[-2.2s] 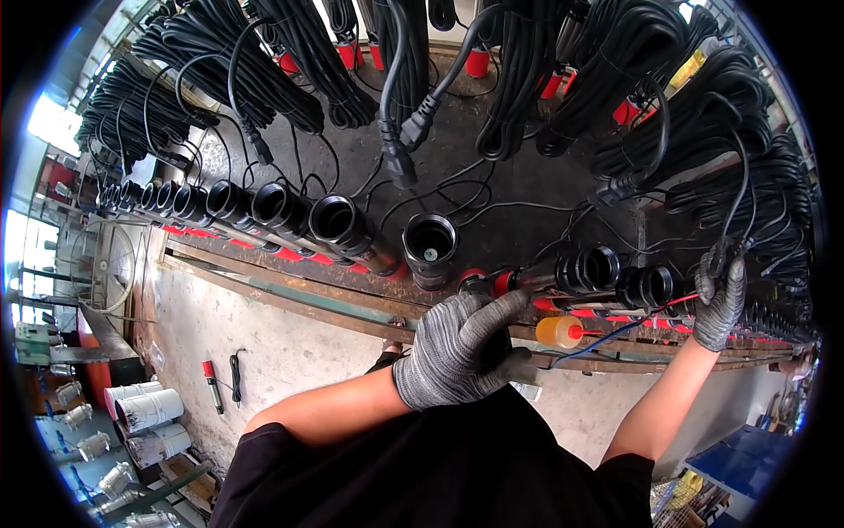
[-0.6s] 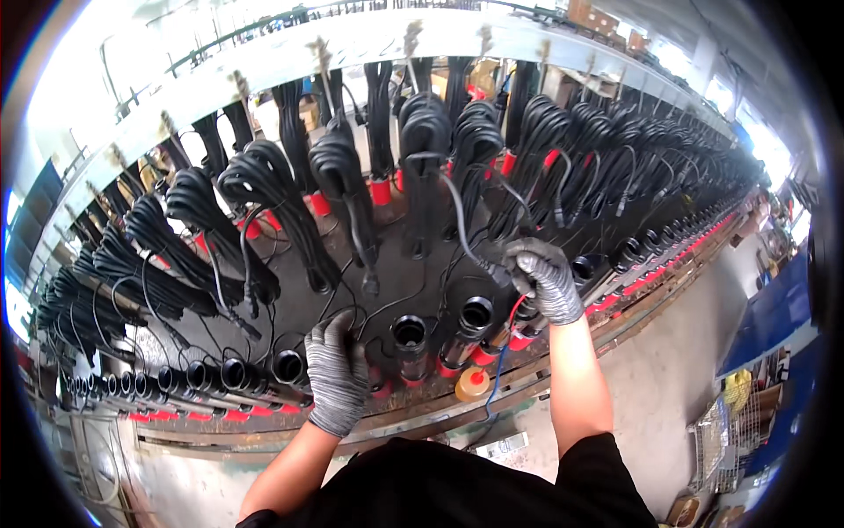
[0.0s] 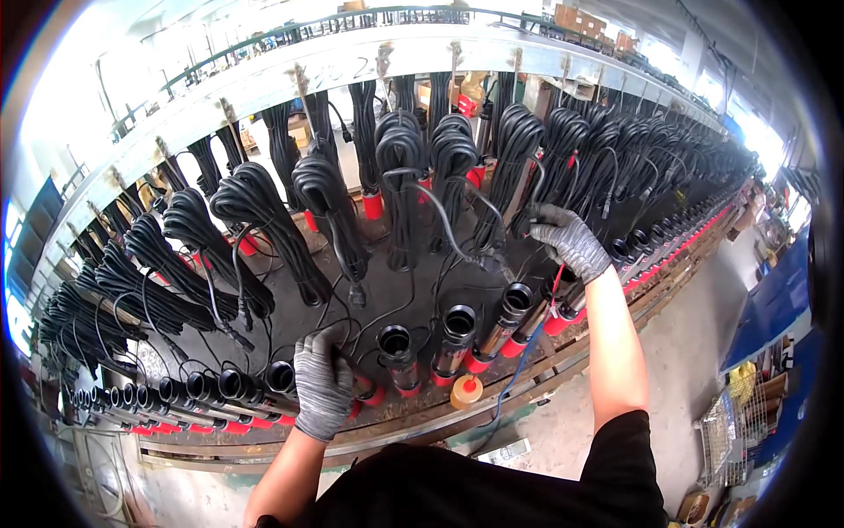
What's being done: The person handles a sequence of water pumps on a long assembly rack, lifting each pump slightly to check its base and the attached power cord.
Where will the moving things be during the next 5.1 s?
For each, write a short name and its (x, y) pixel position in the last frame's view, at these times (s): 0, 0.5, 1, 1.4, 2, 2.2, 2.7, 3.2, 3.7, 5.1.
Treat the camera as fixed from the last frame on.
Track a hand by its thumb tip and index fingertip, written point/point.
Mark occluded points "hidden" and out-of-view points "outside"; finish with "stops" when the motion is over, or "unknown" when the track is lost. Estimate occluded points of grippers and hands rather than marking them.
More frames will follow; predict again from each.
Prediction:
steel water pump with red base: (400, 359) (402, 365) (405, 365) (405, 364) (401, 363) (399, 363) (398, 393) (384, 387) (379, 395) (388, 408)
red and blue test lead: (549, 304) (539, 322) (541, 321) (541, 318) (540, 319) (541, 318) (540, 318) (543, 324) (550, 311) (534, 316)
black power cord with plug: (530, 218) (550, 229) (555, 232) (555, 233) (559, 237) (557, 233) (553, 239) (558, 235) (557, 234) (526, 236)
left hand: (341, 365)/(339, 334) (411, 335)/(409, 308) (412, 325)/(411, 312) (412, 325)/(408, 312) (411, 324)/(410, 311) (409, 328)/(408, 315) (424, 420)/(424, 405) (406, 408)/(405, 396) (398, 407)/(396, 395) (416, 413)/(394, 370)
right hand: (533, 232)/(529, 218) (550, 237)/(537, 226) (557, 241)/(544, 235) (557, 241)/(539, 223) (556, 246)/(551, 239) (560, 239)/(548, 227) (567, 234)/(548, 236) (578, 227)/(560, 229) (578, 226)/(561, 221) (558, 222)/(539, 221)

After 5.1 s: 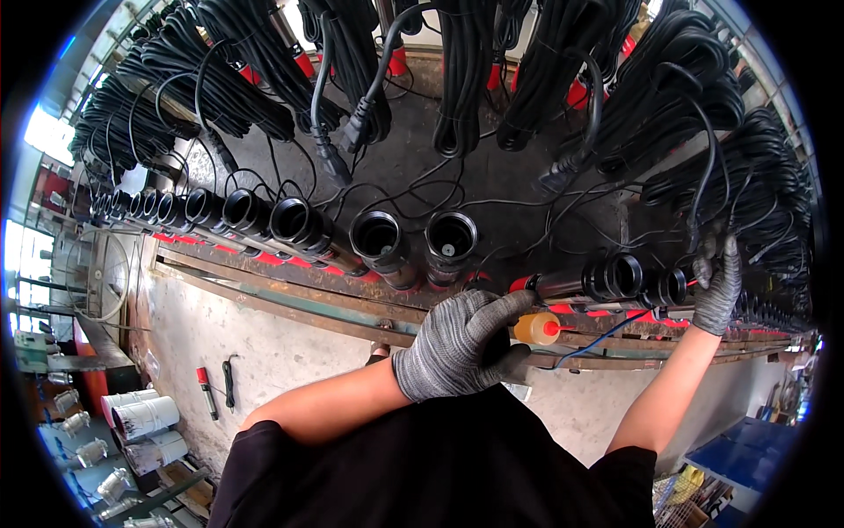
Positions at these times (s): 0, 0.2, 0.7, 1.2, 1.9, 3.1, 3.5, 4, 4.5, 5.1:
steel water pump with red base: (488, 330) (487, 329) (518, 289) (520, 279) (511, 279) (514, 260) stops
steel water pump with red base: (587, 281) (587, 281) (587, 281) (587, 281) (587, 281) (588, 288) (590, 289) (588, 292) (569, 317) (557, 317)
red and blue test lead: (657, 308) (655, 308) (662, 314) (678, 314) (688, 322) (675, 321) (674, 320) (671, 302) stops
amber squeeze bottle with red nozzle: (537, 329) (537, 329) (537, 329) (537, 329) (537, 329) (537, 329) (537, 329) (537, 329) (537, 329) (583, 351)
black power cord with plug: hidden hidden hidden (758, 261) (728, 239) (738, 250) (741, 268) (720, 249) stops
left hand: (518, 354)/(530, 294) (517, 352)/(528, 294) (542, 303)/(554, 260) (552, 255)/(572, 235) (543, 252)/(560, 234) (627, 263)/(634, 252) (628, 261)/(636, 252) (628, 273)/(624, 265) (589, 339)/(598, 329) (569, 358)/(576, 350)
right hand: (732, 241)/(714, 223) (733, 240)/(715, 222) (731, 244)/(715, 237) (747, 253)/(744, 243) (736, 235)/(727, 220) (739, 252)/(729, 235) (728, 264)/(730, 252) (747, 276)/(753, 259) (549, 364)/(590, 331) (566, 359)/(573, 339)

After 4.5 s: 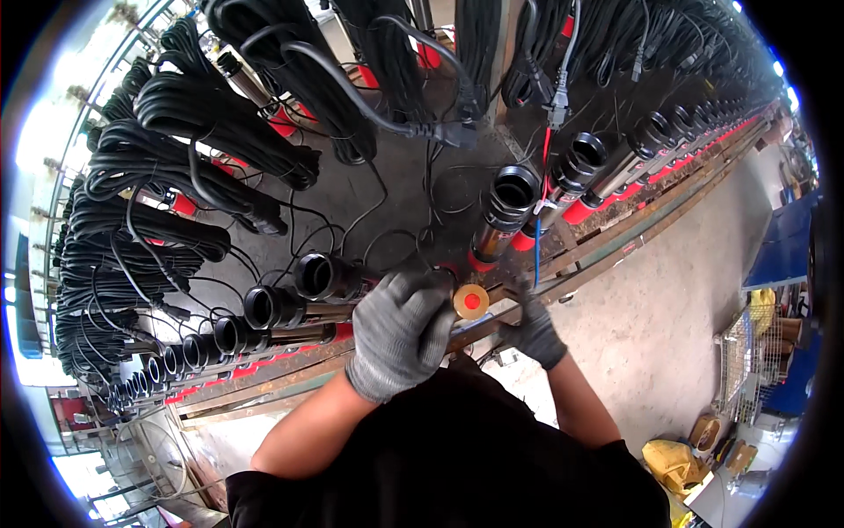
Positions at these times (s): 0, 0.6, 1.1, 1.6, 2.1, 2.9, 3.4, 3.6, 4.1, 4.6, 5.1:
steel water pump with red base: (433, 293) (423, 302) (417, 300) (430, 300) (442, 304) (463, 324) (464, 322) (463, 321) (464, 320) (462, 319) (429, 243)
red and blue test lead: (542, 201) (542, 201) (542, 201) (542, 201) (542, 201) (595, 219) (588, 223) (582, 216) (581, 214) (585, 218) (595, 224)
amber squeeze bottle with red nozzle: (470, 302) (506, 303) (624, 216) (619, 209) stops
black power cord with plug: (559, 103) (559, 103) (559, 103) (559, 103) (559, 103) (622, 98) (608, 96) stops
left hand: (446, 309)/(443, 295) (433, 339)/(431, 329) (420, 329)/(417, 322) (452, 335)/(448, 323) (489, 337)/(486, 324) (502, 352)/(485, 289) (503, 350)/(482, 285) (503, 349)/(480, 285) (505, 350)/(485, 286) (495, 342)/(480, 283) (435, 198)/(424, 179)
right hand: (497, 325)/(515, 271) (515, 308)/(519, 282) (622, 213)/(642, 207) (640, 224)/(652, 218) (580, 111)/(577, 84) (628, 100)/(612, 98) (616, 95)/(596, 95) (608, 96)/(589, 95) (608, 97)/(589, 94) (605, 97)/(588, 95) (596, 94)/(591, 75)

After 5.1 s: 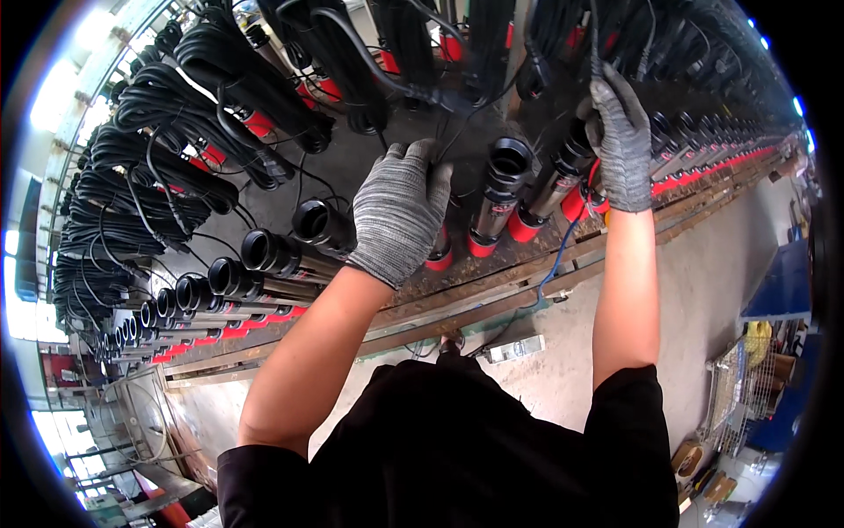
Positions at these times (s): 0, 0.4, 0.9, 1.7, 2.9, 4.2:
steel water pump with red base: (430, 222) (423, 219) (430, 188) (430, 188) (430, 188) (489, 263)
red and blue test lead: (585, 201) (595, 303) (548, 469) (635, 390) (671, 386) (710, 214)
black power cord with plug: (597, 79) hidden hidden hidden hidden (569, 75)
left hand: (436, 165)/(427, 148) (431, 166)/(422, 150) (502, 425)/(511, 412) (350, 413)/(348, 412) (465, 448)/(458, 446) (540, 286)/(549, 257)
right hand: (595, 83)/(594, 68) (631, 161)/(640, 108) outside/(711, 472) (701, 341)/(701, 332) (702, 363)/(699, 364) (723, 165)/(720, 150)

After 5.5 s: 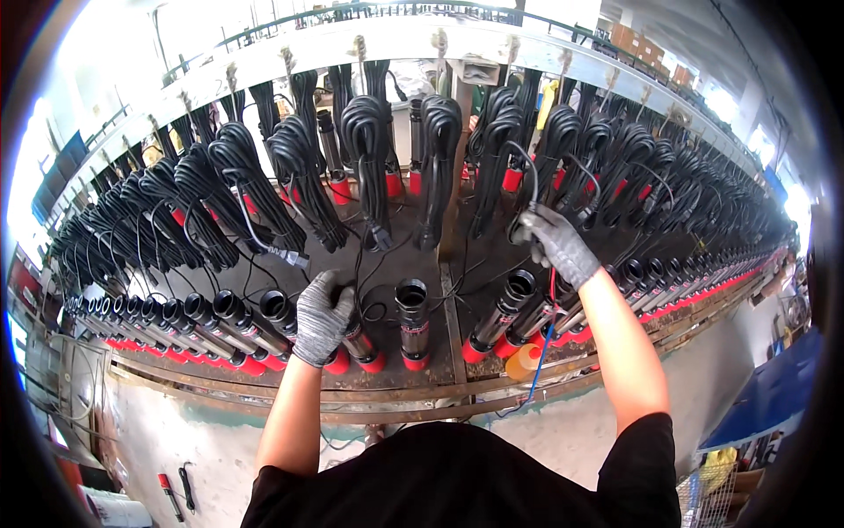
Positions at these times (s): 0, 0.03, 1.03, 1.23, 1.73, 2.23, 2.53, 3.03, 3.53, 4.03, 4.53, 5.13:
steel water pump with red base: (355, 335) (355, 335) (355, 336) (355, 337) (355, 337) (362, 380) (363, 380) (369, 386) (372, 384) (371, 383) (369, 380) (355, 338)
red and blue test lead: (554, 310) (549, 309) (541, 318) (541, 321) (540, 315) (539, 318) (537, 318) (538, 314) (537, 316) (543, 315) (547, 316) (546, 307)
black power cord with plug: (531, 215) (536, 217) (542, 232) (543, 233) (548, 233) (543, 234) (543, 236) (547, 237) (553, 232) (561, 229) (543, 243) (514, 231)
left hand: (347, 290)/(346, 277) (347, 291)/(347, 279) (344, 283)/(342, 286) (343, 282)/(341, 286) (354, 309)/(351, 304) (377, 400)/(374, 390) (379, 397)/(374, 387) (382, 385)/(349, 348) (386, 384)/(348, 344) (385, 383)/(350, 344) (378, 379)/(350, 342) (343, 293)/(336, 271)
right hand: (519, 218)/(517, 225) (527, 218)/(523, 225) (548, 237)/(539, 231) (550, 235)/(540, 224) (558, 235)/(550, 224) (564, 227)/(548, 227) (567, 229)/(548, 227) (567, 226)/(549, 223) (575, 221)/(559, 221) (581, 220)/(563, 218) (583, 228)/(559, 233) (570, 218)/(575, 207)

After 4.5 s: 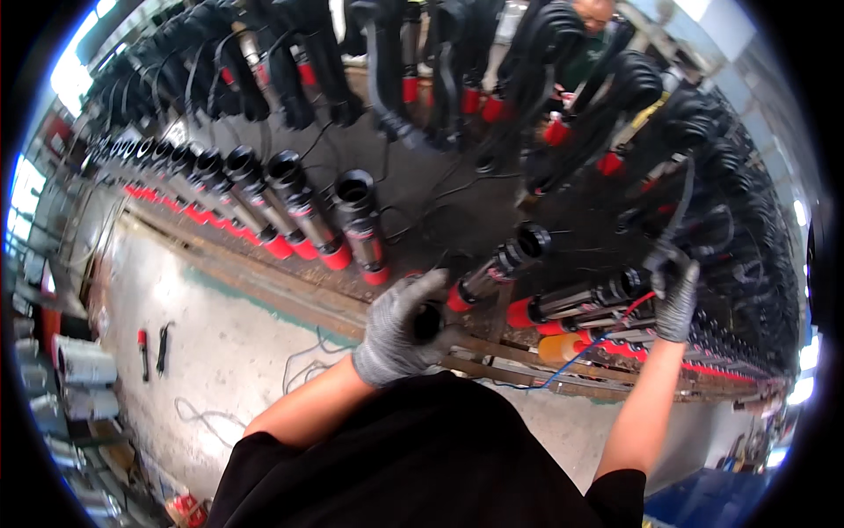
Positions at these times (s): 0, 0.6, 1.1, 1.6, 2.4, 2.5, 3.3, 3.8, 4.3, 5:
steel water pump with red base: (425, 314) (432, 262) (475, 286) (475, 286) (475, 286) (475, 286) (475, 286) hidden hidden hidden
steel water pump with red base: (498, 268) (498, 268) (498, 278) (496, 279) (494, 275) (495, 276) (494, 275) (479, 315) (472, 316) (479, 318)
black power cord with plug: (663, 253) (641, 226) stops
left hand: (446, 321)/(439, 270) (443, 206)/(445, 177) (530, 241)/(542, 215) (535, 237)/(542, 223) (538, 236)/(539, 220) (539, 236)/(540, 220) (537, 238)/(543, 224) (505, 356)/(515, 347) (501, 347)/(509, 337) (511, 329)/(517, 318)
right hand: (690, 258)/(666, 248) (683, 241)/(686, 232) (692, 252)/(679, 237) (685, 253)/(680, 232) (693, 247)/(681, 230) (693, 249)/(681, 232) (681, 254)/(679, 239) (684, 244)/(680, 224) (687, 251)/(674, 232) (692, 252)/(680, 244)

